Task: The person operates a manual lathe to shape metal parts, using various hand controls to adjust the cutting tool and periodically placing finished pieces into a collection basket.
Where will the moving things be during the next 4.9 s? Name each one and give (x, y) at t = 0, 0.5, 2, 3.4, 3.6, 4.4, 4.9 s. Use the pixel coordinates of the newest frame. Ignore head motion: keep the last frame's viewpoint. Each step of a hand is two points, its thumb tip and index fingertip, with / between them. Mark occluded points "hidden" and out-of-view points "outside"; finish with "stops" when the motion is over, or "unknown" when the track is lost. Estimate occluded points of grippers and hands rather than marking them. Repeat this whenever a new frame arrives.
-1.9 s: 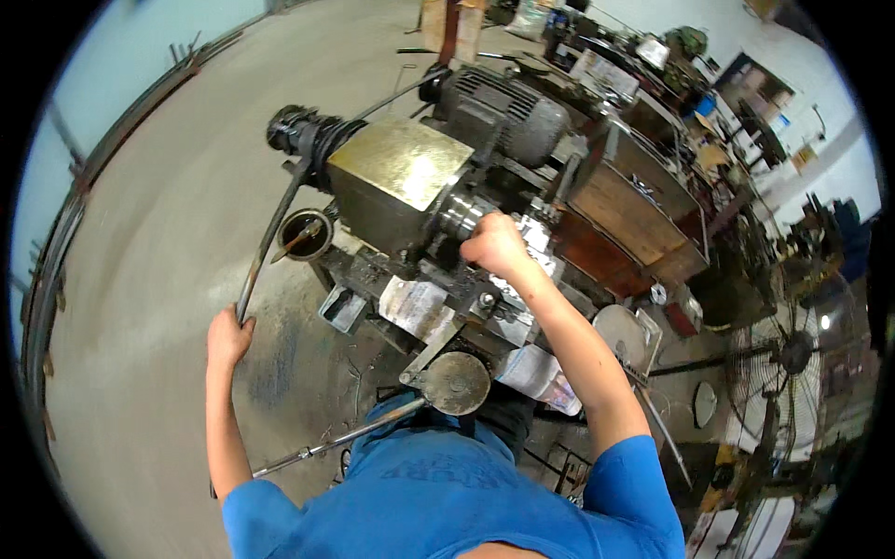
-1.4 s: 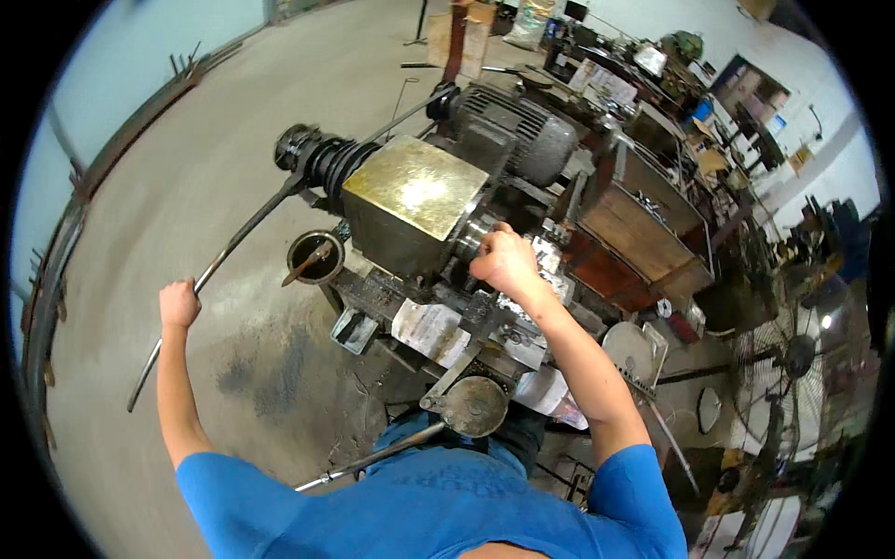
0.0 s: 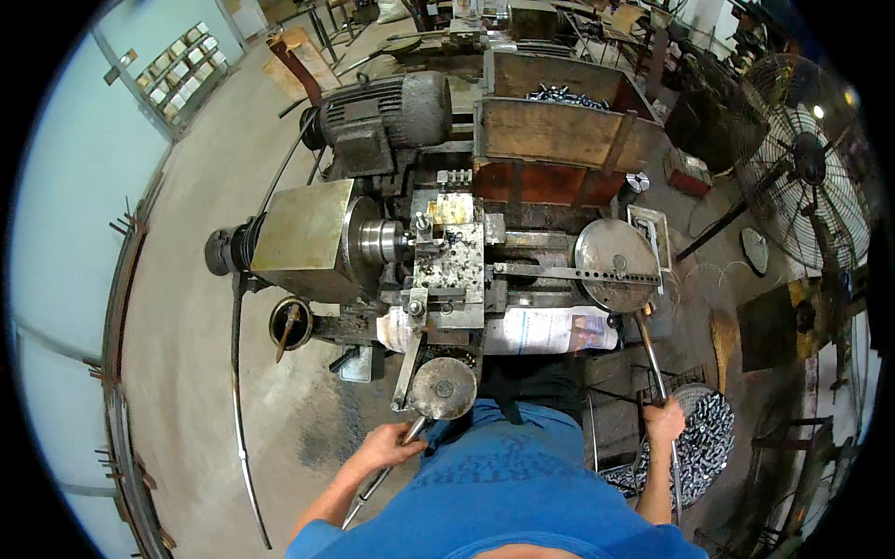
long curved clamping lever: (236, 391) (236, 391) (234, 375) (249, 350) (242, 355) (249, 365) (248, 401)
steel feed lever with large disc: (663, 398) (674, 384) (720, 327) stops
steel cross-slide lever with small disc: (382, 474) (380, 474) (394, 453) stops
small metal cylinder: hidden hidden hidden hidden hidden (669, 404) (505, 308)
left hand: (421, 446)/(413, 438) (415, 452)/(411, 446) (251, 378)/(241, 385) (254, 366)/(252, 366) (249, 367)/(248, 365) (251, 383)/(239, 374) (506, 321)/(506, 330)
right hand: (654, 410)/(664, 405) (669, 391)/(679, 387) (405, 263)/(405, 253) (672, 428)/(679, 428) (656, 429)/(658, 430) (663, 412)/(668, 411) (513, 362)/(510, 336)

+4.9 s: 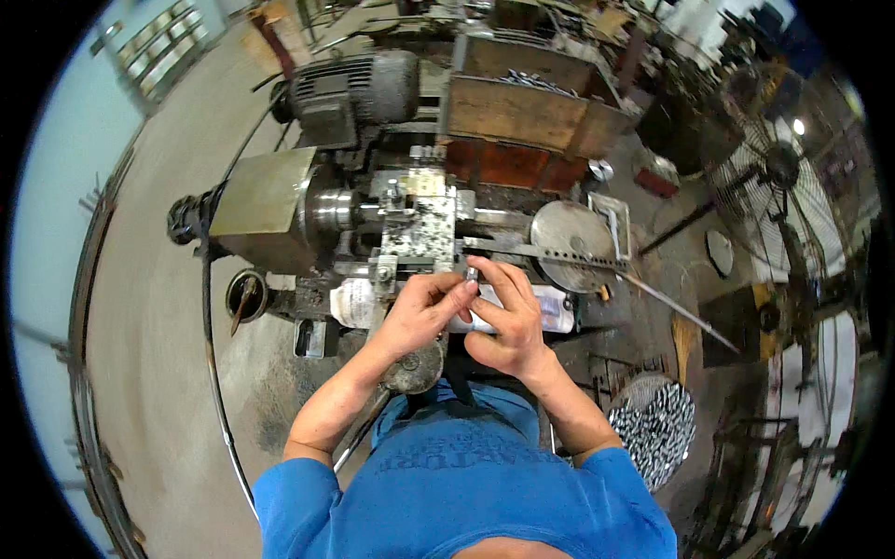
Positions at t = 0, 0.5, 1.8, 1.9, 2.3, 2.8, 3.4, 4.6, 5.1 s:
long curved clamping lever: (211, 363) (211, 363) (224, 379) (208, 373) (186, 364) (186, 364) (186, 364) (186, 364) (197, 382)
steel feed lever with large disc: (681, 309) (681, 309) (681, 309) (681, 309) (681, 309) (679, 309) (627, 387) (680, 314) (679, 312)
lathe carriage with tool post: (420, 224) (420, 224) (420, 224) (420, 224) (420, 224) (420, 224) (414, 239) (420, 245) (423, 242)
small metal cylinder: (471, 278) (438, 289) (362, 201) (359, 200) (374, 208) (374, 208) (374, 208) (374, 208) (399, 194)
left hand: (472, 290)/(472, 301) (433, 298)/(426, 302) (231, 397)/(224, 397) (208, 399)/(203, 396) (195, 349)/(183, 343) (289, 349)/(289, 342) (295, 389)/(290, 382) (311, 342)/(299, 342) (211, 330)/(199, 324)
right hand: (478, 333)/(476, 306) (451, 335)/(445, 308) (360, 217)/(371, 210) (359, 217)/(370, 208) (377, 199)/(377, 187) (655, 288)/(658, 269) (618, 398)/(630, 394) (656, 300)/(668, 281) (386, 232)/(376, 213)

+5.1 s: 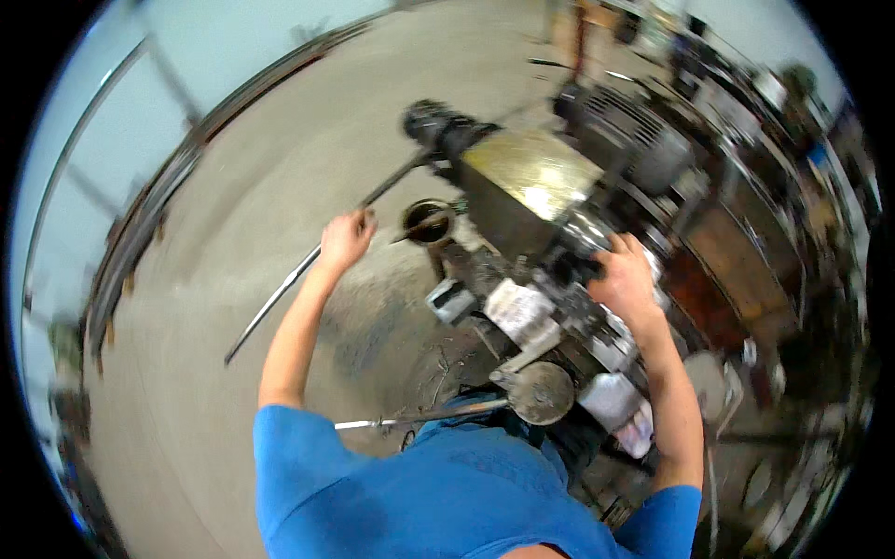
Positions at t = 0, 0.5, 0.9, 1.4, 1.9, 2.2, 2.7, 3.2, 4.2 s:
long curved clamping lever: (316, 252) (350, 292) (365, 237) (357, 222) (362, 197) (355, 216) (366, 235) (358, 259) (316, 243)
small metal cylinder: (628, 259) (657, 266) (681, 272) hidden hidden hidden hidden hidden hidden
small metal cylinder: hidden hidden hidden hidden hidden hidden (640, 286) (590, 243) (592, 252)
left hand: (375, 227)/(367, 213) (370, 297)/(349, 296) (370, 260)/(365, 262) (369, 244)/(364, 247) (388, 225)/(384, 229) (375, 228)/(374, 231) (379, 250)/(376, 244) (362, 279)/(352, 274) (434, 308)/(432, 296)
right hand: (599, 280)/(602, 259) (598, 260)/(600, 252) (681, 297)/(680, 286) (682, 360)/(700, 330) (610, 543)/(609, 546) (611, 537)/(610, 539) (628, 346)/(634, 299) (580, 269)/(589, 256) (689, 385)/(698, 369)

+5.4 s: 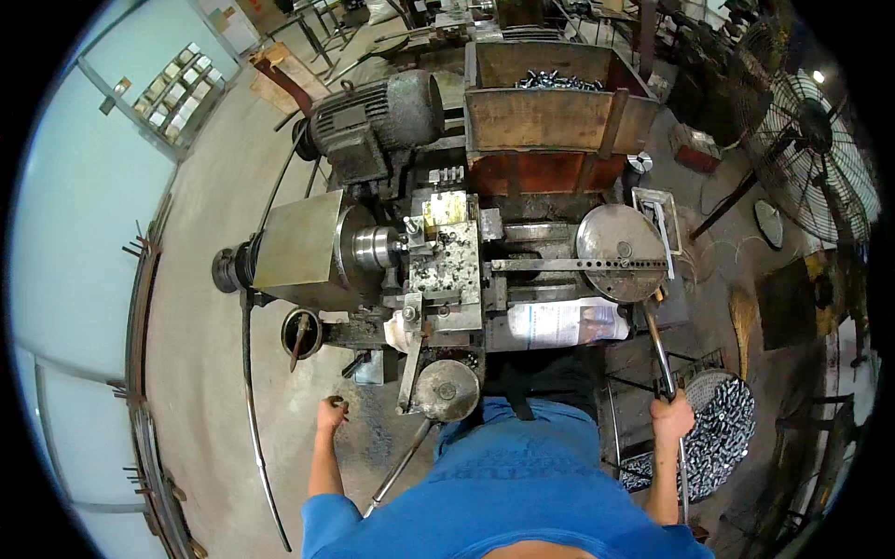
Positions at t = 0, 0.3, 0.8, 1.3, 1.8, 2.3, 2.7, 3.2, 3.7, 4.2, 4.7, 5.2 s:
long curved clamping lever: (252, 412) (252, 412) (252, 412) (243, 393) (273, 402) (267, 389) (267, 378) (253, 379) (251, 375) (255, 382) (256, 384) (266, 380)
steel feed lever with large disc: (671, 394) (715, 325) (730, 304) stops
left hand: (346, 404)/(342, 401) (347, 374)/(335, 362) (364, 376)/(353, 373) (240, 377)/(237, 371) (286, 416)/(279, 423) (279, 396)/(278, 397) (279, 383)/(279, 388) (264, 374)/(267, 375) (264, 372)/(269, 372) (265, 376)/(269, 376) (266, 378)/(271, 379) (279, 379)/(278, 382)
right hand: (663, 401)/(676, 397) (714, 333)/(723, 323) (698, 287)/(707, 268) (411, 269)/(408, 254) (393, 273)/(394, 263) (392, 271)/(388, 260) (482, 177)/(489, 164) (711, 326)/(715, 316) (661, 410)/(669, 402) (672, 414)/(676, 414) (678, 401)/(686, 397) (556, 314)/(534, 292)

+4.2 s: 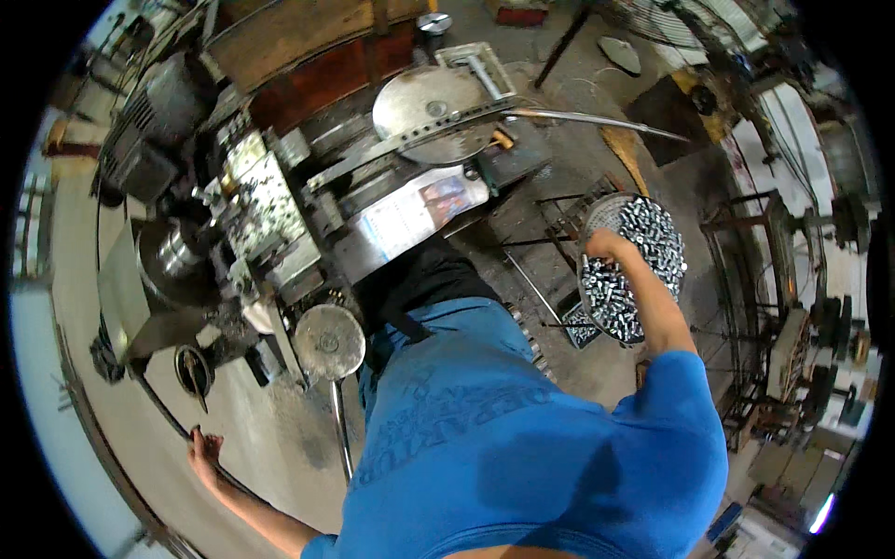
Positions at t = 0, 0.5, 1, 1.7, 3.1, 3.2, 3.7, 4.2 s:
long curved clamping lever: (193, 442) (195, 443) (199, 431) (228, 450) (209, 478) stops
steel feed lever with large disc: (601, 120) (601, 120) (601, 120) (601, 120) (598, 146) (600, 176) (576, 226) (603, 122)
lathe carriage with tool post: (266, 217) (266, 217) (266, 217) (266, 217) (300, 210) (295, 214) (279, 216) (293, 211)
small metal cylinder: hidden hidden (383, 152) (247, 180) (238, 220) stops
left hand: (194, 430)/(199, 426) (195, 431)/(201, 429) (204, 424)/(207, 427) (242, 464)/(239, 468) (291, 418)/(282, 415) (306, 425)/(301, 424) (302, 396)/(298, 394) (253, 380)/(238, 378)
right hand: (590, 254)/(593, 252) (590, 239)/(597, 233) (388, 201)/(352, 190) (204, 243)/(210, 228) (593, 155)/(600, 148) (599, 183)/(607, 176) (573, 243)/(584, 233) (589, 124)/(595, 109)

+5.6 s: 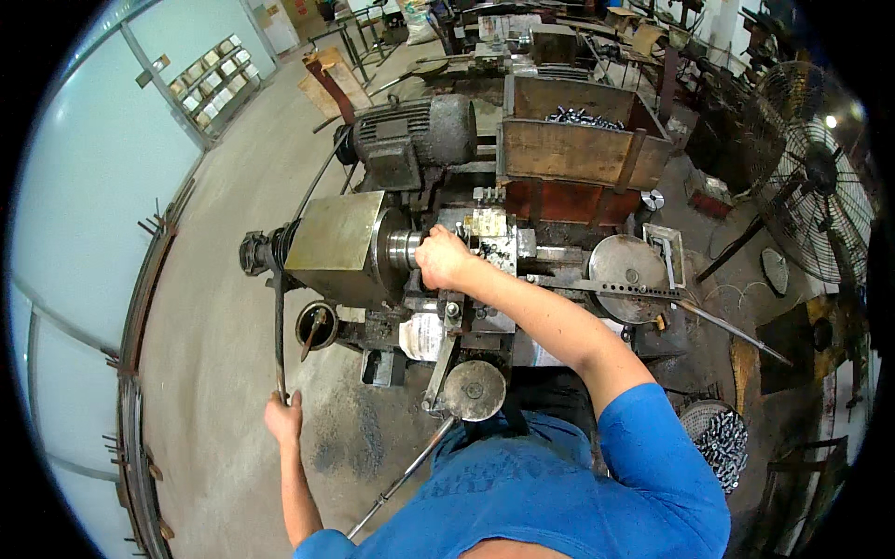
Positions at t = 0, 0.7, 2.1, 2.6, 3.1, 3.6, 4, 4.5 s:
long curved clamping lever: (280, 380) (270, 370) (281, 367) (246, 427) (246, 427) (246, 427) (261, 400) (250, 398)
small metal cylinder: hidden hidden hidden (493, 320) (438, 330) (431, 242) (415, 245) (425, 252)
left hand: (296, 393)/(286, 402) (280, 378)/(279, 381) (296, 388)/(282, 376) (481, 308)/(505, 327) (449, 335)/(446, 344) (273, 405)/(266, 393) (275, 421)/(273, 418) (335, 376)/(327, 369)
right hand: (434, 272)/(435, 267) (570, 304)/(572, 266) (694, 402)/(694, 407) (513, 357)/(492, 333) (474, 361)/(453, 348) (446, 270)/(446, 256) (424, 255)/(433, 248) (479, 264)/(473, 245)

